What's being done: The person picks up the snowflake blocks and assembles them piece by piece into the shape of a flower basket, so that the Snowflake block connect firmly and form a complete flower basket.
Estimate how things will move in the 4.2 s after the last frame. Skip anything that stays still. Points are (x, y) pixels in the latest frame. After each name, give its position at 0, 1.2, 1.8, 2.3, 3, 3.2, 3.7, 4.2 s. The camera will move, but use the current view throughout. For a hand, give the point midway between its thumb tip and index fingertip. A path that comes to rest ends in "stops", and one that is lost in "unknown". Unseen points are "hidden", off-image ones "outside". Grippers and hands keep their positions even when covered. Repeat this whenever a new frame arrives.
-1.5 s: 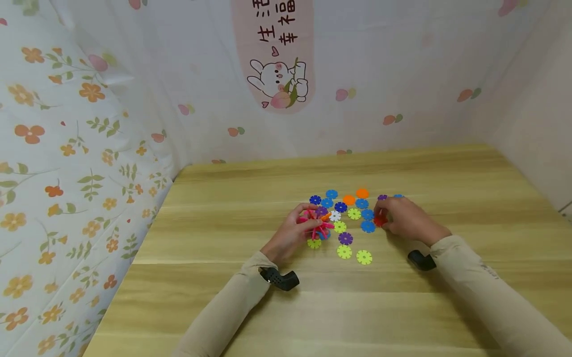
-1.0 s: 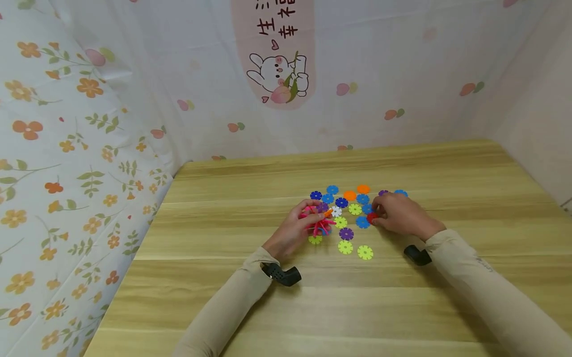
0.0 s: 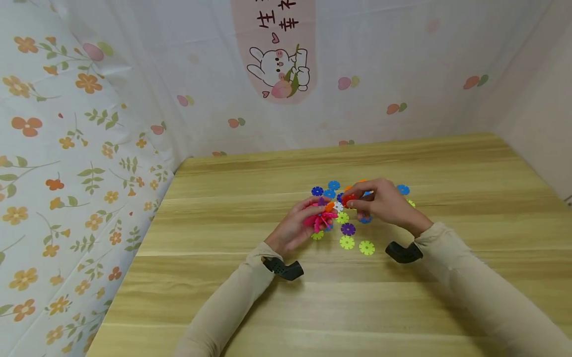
red snowflake block: (348, 199) (335, 205) (330, 208) (333, 214) (333, 215) (333, 215) (331, 218) (332, 222)
blue snowflake block: (365, 218) (365, 218) (365, 218) (362, 215) (367, 213) (370, 213) (356, 202) (338, 205)
right hand: (349, 203) (340, 203) (362, 210) (362, 217) (364, 217) (367, 218) (361, 202) (342, 202)

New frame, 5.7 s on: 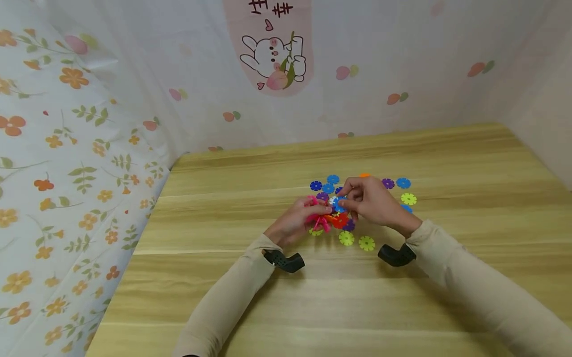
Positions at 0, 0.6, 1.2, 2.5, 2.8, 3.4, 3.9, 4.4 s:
pink snowflake block assembly: (319, 215) (323, 218) (320, 216) (316, 204) (315, 204) (318, 208) (321, 210) (317, 208)
left hand: (334, 211) (337, 223) (337, 218) (337, 204) (336, 203) (335, 203) (341, 207) (331, 200)

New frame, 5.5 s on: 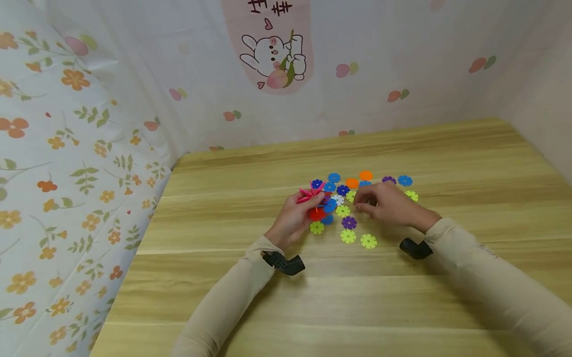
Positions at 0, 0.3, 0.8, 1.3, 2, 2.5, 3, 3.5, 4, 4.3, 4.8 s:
red snowflake block: (316, 213) (313, 216) (312, 218) (311, 214) (315, 212) (318, 214) (324, 221) (317, 219) (303, 211) stops
blue snowflake block: (330, 206) (329, 209) (328, 211) (326, 208) (331, 207) (333, 209) (339, 214) (332, 214) (319, 208) stops
blue snowflake block: hidden (367, 198) (367, 198) (367, 197) (348, 194) (343, 197) (343, 200) (336, 204) (327, 199) (330, 198) (330, 194)
lime snowflake block: (368, 241) (368, 241) (368, 241) (368, 241) (368, 241) (368, 241) (368, 241) (368, 241) (368, 241) (369, 238) (365, 222)
right hand: (359, 209) (372, 204) (368, 201) (367, 201) (350, 192) (345, 196) (343, 198) (339, 197) (363, 240) (365, 241) (367, 226)

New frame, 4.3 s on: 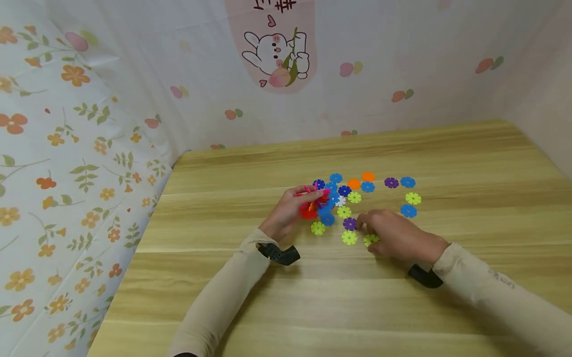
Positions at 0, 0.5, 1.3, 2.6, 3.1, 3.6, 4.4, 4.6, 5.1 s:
pink snowflake block assembly: (314, 198) (316, 198) (322, 207) (319, 204) (319, 206) (318, 206) (322, 207) stops
blue snowflake block: (324, 209) (322, 207) (331, 221) (323, 220) (319, 224) (319, 225) (320, 223) (320, 225) (324, 226)
blue snowflake block: (333, 199) (332, 195) (342, 213) (334, 213) (333, 222) (332, 221) (334, 220) (334, 221) (338, 224)
lime snowflake block: (371, 240) (368, 224) (348, 197) (336, 197) (339, 206) (339, 205) (343, 208) stops
blue snowflake block: (408, 211) (408, 211) (408, 211) (408, 211) (408, 211) (407, 206) (353, 193) (343, 194) (342, 194)
left hand: (323, 192) (324, 194) (335, 200) (329, 200) (330, 199) (331, 197) (333, 200) (335, 201) (338, 201)
right hand: (367, 243) (369, 228) (347, 196) (369, 175) (410, 211) (407, 207) (356, 192) (347, 194) (345, 195)

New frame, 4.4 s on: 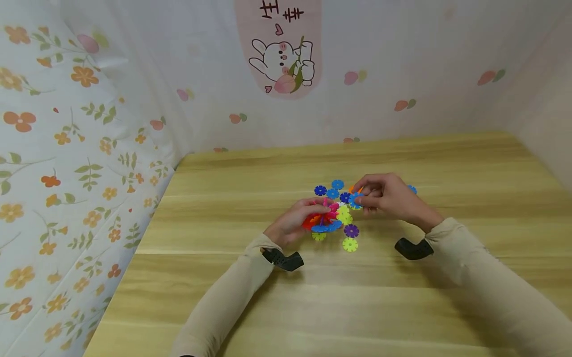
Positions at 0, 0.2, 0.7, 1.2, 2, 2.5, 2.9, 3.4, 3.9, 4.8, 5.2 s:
pink snowflake block assembly: (324, 213) (325, 215) (326, 216) (329, 215) (327, 203) (313, 208) (315, 208) (319, 211) (322, 212) (324, 211) (327, 214)
red snowflake block: (309, 224) (310, 226) (313, 227) (317, 228) (313, 203) (293, 197) (299, 198) (303, 199) (305, 199) (309, 198) (312, 202)
blue snowflake block: (321, 229) (321, 231) (325, 232) (329, 233) (311, 212) (297, 212) hidden hidden hidden hidden hidden
blue snowflake block: (335, 226) (336, 228) (339, 231) (344, 231) (322, 217) (299, 221) (302, 223) (305, 223) (308, 224) (314, 224) (316, 227)
lime snowflake block: (344, 214) (344, 216) (347, 218) (351, 218) (335, 214) (310, 222) (314, 225) (318, 226) (320, 228) (325, 229) (328, 232)
blue snowflake block: (356, 200) (346, 201) (345, 201) (345, 203) (341, 204) (323, 217) (326, 218) (330, 220) (333, 221) (339, 221) (341, 224)
purple snowflake block: (351, 231) (351, 231) (351, 231) (351, 231) (351, 231) (351, 231) (349, 233) (351, 226) (345, 203) (343, 207) (343, 209)
left hand: (335, 206) (337, 207) (340, 207) (344, 213) (323, 197) (314, 199) (319, 201) (324, 204) (326, 206) (334, 205) (337, 209)
right hand: (358, 199) (349, 201) (347, 202) (347, 204) (345, 201) (348, 227) (351, 235) (356, 227) (348, 203) (346, 207) (347, 209)

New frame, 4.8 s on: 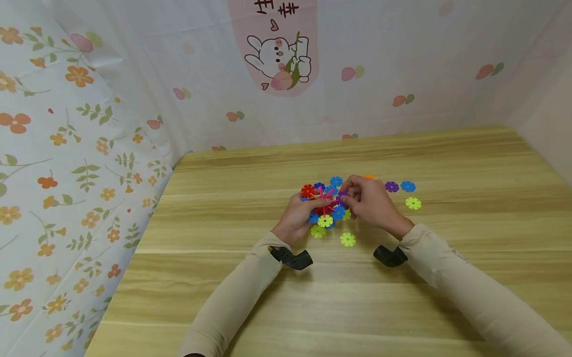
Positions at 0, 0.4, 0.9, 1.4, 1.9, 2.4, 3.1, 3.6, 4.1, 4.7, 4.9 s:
pink snowflake block assembly: (323, 203) (325, 206) (314, 203) (310, 206) (315, 207) (318, 209) (322, 210) (323, 212) (321, 209) (314, 196) (310, 199)
red snowflake block: (307, 191) (310, 195) (299, 191) (296, 193) (301, 194) (306, 196) (309, 196) (311, 199) (311, 196) (310, 177) (307, 179)
blue snowflake block: hidden hidden (295, 199) (291, 201) (294, 201) (298, 202) (303, 204) (304, 206) (303, 202) (297, 183) (294, 184)
blue snowflake block: (313, 217) (315, 220) (302, 217) (296, 218) (299, 219) (302, 221) (305, 222) (308, 225) (305, 221) (290, 193) (286, 194)
lime snowflake block: (324, 221) (327, 224) (313, 221) (307, 224) (309, 225) (312, 228) (315, 230) (318, 232) (315, 229) (299, 209) (294, 208)
blue snowflake block: (338, 212) (340, 215) (327, 215) (322, 218) (324, 220) (326, 223) (330, 225) (332, 229) (330, 226) (308, 212) (303, 213)
purple snowflake block: (341, 198) (342, 201) (331, 200) (326, 204) (330, 206) (334, 209) (339, 212) (339, 215) (338, 214) (322, 207) (317, 209)
lime snowflake block: (346, 214) (346, 214) (346, 214) (343, 212) (349, 213) (342, 196) (339, 199) (336, 202) (337, 201) (328, 193) (323, 196)
left hand: (333, 197) (336, 201) (321, 198) (317, 200) (321, 202) (325, 202) (330, 205) (332, 208) (331, 205) (316, 190) (312, 190)
right hand: (344, 198) (346, 200) (341, 199) (343, 213) (351, 213) (345, 194) (339, 196) (336, 199) (338, 200) (340, 201) (345, 230)

